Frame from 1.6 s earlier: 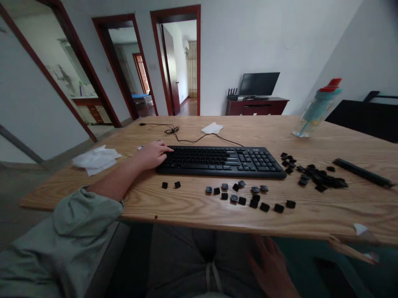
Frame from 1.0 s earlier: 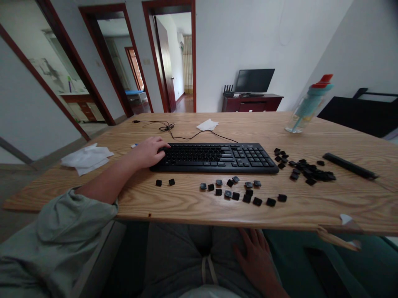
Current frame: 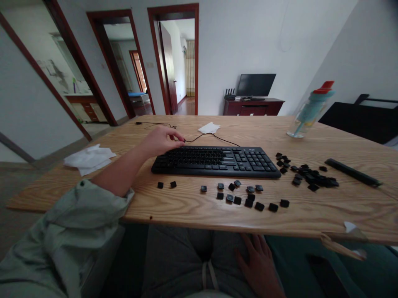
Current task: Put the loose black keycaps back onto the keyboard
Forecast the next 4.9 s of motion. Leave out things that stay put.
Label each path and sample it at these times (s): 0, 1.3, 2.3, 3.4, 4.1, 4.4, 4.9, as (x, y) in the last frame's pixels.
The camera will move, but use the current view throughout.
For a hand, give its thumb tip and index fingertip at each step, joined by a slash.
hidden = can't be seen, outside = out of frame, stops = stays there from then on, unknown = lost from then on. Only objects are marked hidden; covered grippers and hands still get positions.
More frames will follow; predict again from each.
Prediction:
black keycap: (184, 142) (169, 151) hidden hidden hidden hidden hidden
black keycap: (220, 196) (220, 196) (220, 196) (220, 196) (221, 197) (212, 178) (175, 149)
left hand: (184, 146)/(182, 145) (171, 153)/(173, 153) (169, 149)/(172, 150) (201, 186)/(203, 183) (221, 201)/(219, 200) (209, 181)/(211, 178) (175, 153)/(177, 152)

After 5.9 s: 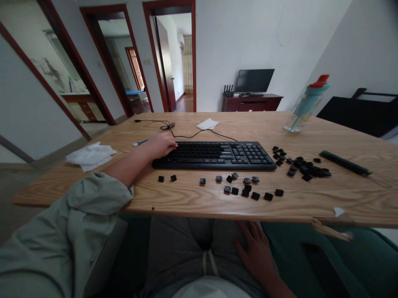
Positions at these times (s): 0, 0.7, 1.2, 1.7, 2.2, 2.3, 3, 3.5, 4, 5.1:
black keycap: (227, 190) (227, 190) (227, 190) (227, 190) (220, 176) (198, 143) (179, 145) hidden hidden hidden
left hand: (175, 147)/(177, 150) (171, 146)/(177, 144) (171, 149)/(177, 149) (224, 185)/(222, 184) (219, 177)/(219, 177) (200, 149)/(197, 149) (180, 147)/(180, 147) (180, 148)/(181, 148) (174, 146)/(181, 148) (239, 198)/(235, 197)

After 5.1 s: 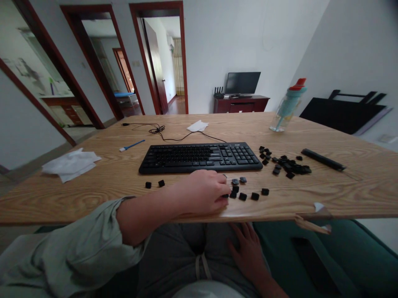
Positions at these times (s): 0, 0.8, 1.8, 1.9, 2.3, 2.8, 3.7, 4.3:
black keycap: (233, 195) hidden (174, 148) (174, 149) (174, 148) hidden hidden hidden
left hand: (228, 200)/(224, 199) (231, 194)/(228, 198) (173, 151)/(176, 150) (174, 151)/(175, 151) (173, 151)/(175, 149) (173, 151)/(176, 152) (164, 152)/(176, 151) (170, 153)/(176, 152)

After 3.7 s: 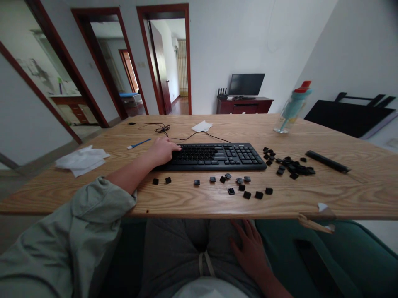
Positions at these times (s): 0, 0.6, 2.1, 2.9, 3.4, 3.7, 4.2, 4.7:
black keycap: (231, 191) (231, 191) (231, 191) (226, 193) (224, 195) (227, 195) (235, 203) (189, 142)
left hand: (170, 151)/(181, 150) (175, 152)/(181, 151) (222, 183)/(226, 183) (222, 195)/(224, 199) (221, 199)/(220, 191) (224, 200)/(224, 197) (228, 206)/(233, 209) (188, 146)/(190, 144)

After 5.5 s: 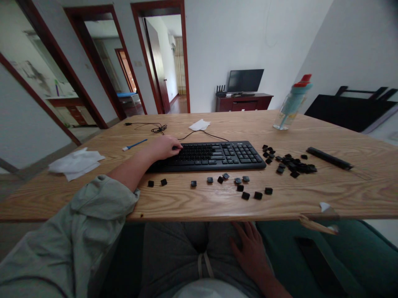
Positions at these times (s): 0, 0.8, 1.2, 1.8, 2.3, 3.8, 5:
black keycap: (246, 195) (246, 195) (246, 195) (246, 195) (245, 196) (192, 148) (191, 148)
left hand: (179, 150)/(182, 150) (178, 152)/(183, 153) (171, 147)/(179, 147) (175, 153)/(181, 153) (155, 137)/(160, 136) (153, 142)/(158, 141) (154, 142)/(158, 142)
right hand: (234, 238)/(233, 223) (234, 237)/(233, 221) (230, 243)/(225, 227) (252, 220)/(239, 205) (254, 200)/(240, 195) (190, 151)/(188, 151) (188, 150)/(186, 150)

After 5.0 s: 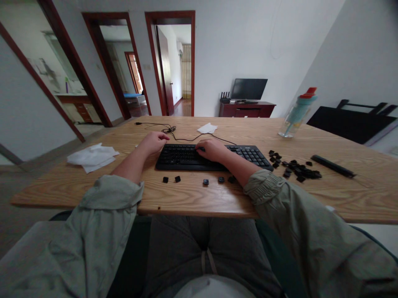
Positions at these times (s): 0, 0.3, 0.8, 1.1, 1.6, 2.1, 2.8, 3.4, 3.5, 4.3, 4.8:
black keycap: (221, 180) (221, 180) (221, 180) (221, 180) (221, 180) (221, 180) (220, 178) (206, 146) stops
left hand: (166, 141)/(169, 141) (166, 142)/(170, 142) (166, 143)/(170, 142) (166, 141)/(170, 140) (199, 156)/(199, 150) (200, 154)/(198, 151) (178, 137)/(176, 139) stops
right hand: (199, 151)/(196, 150) (200, 153)/(196, 151) (200, 152)/(195, 153) (206, 136)/(198, 135) (256, 155)/(247, 155) (274, 183)/(264, 182) (222, 183)/(220, 183) (203, 149)/(201, 149) stops

